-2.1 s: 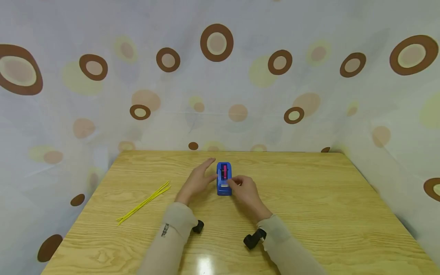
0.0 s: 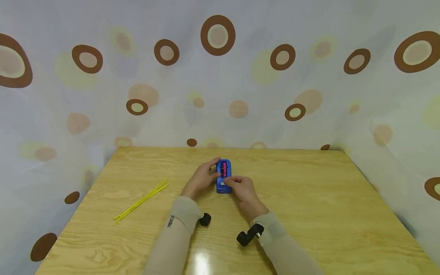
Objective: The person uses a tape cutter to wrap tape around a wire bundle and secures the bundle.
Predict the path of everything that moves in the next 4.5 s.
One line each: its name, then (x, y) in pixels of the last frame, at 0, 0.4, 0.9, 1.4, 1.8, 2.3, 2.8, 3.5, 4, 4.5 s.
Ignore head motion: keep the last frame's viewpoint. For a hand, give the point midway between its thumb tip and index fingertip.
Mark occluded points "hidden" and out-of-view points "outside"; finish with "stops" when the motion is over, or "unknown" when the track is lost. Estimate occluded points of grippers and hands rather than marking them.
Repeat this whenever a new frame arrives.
clear tape strip: (225, 181) (225, 180) (225, 180) (225, 182) (225, 185) (226, 188) (226, 191) (225, 194) (226, 196) (226, 197)
right hand: (230, 178) (230, 176) (231, 180) (231, 184) (231, 188) (231, 192) (232, 196) (231, 201) (231, 206) (231, 207)

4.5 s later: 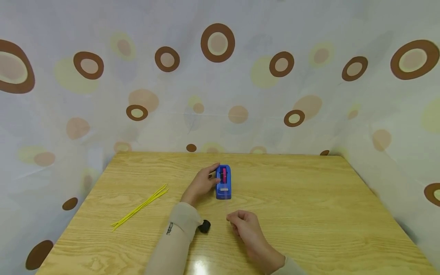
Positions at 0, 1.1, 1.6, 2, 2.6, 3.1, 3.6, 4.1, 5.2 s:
left hand: (224, 169) (220, 169) (216, 170) (211, 170) (203, 172) (195, 173) (186, 176) (176, 179) (158, 184)

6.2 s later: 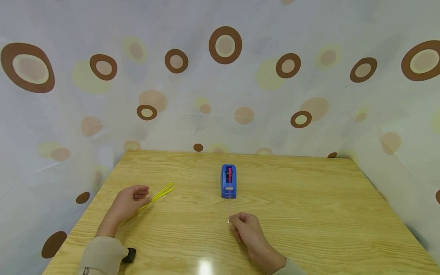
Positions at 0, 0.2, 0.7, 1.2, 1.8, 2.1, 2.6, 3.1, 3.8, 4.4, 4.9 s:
left hand: (158, 190) (157, 193) (156, 198) (155, 200) (155, 201) (156, 201) (156, 202) (155, 200) (153, 195) stops

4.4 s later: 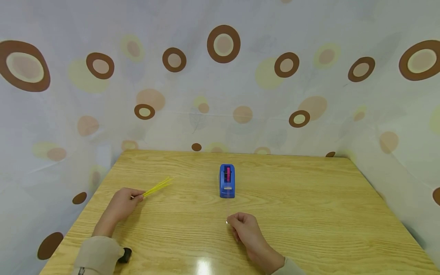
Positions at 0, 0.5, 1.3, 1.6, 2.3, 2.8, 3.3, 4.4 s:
yellow wire bundle: (146, 194) (147, 196) (153, 196) (159, 198) (170, 200) (178, 202) (184, 202) (194, 203)
left hand: (153, 193) (152, 196) (160, 196) (164, 197) (175, 199) (182, 199) (188, 199) (198, 200)

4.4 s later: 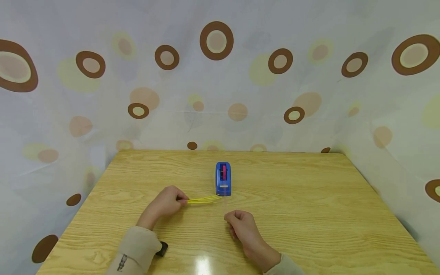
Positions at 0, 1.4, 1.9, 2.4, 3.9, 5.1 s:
yellow wire bundle: (190, 202) (201, 202) (204, 202) (208, 204) (219, 209) (224, 212)
left hand: (194, 199) (204, 200) (207, 201) (211, 203) (220, 208) (225, 212)

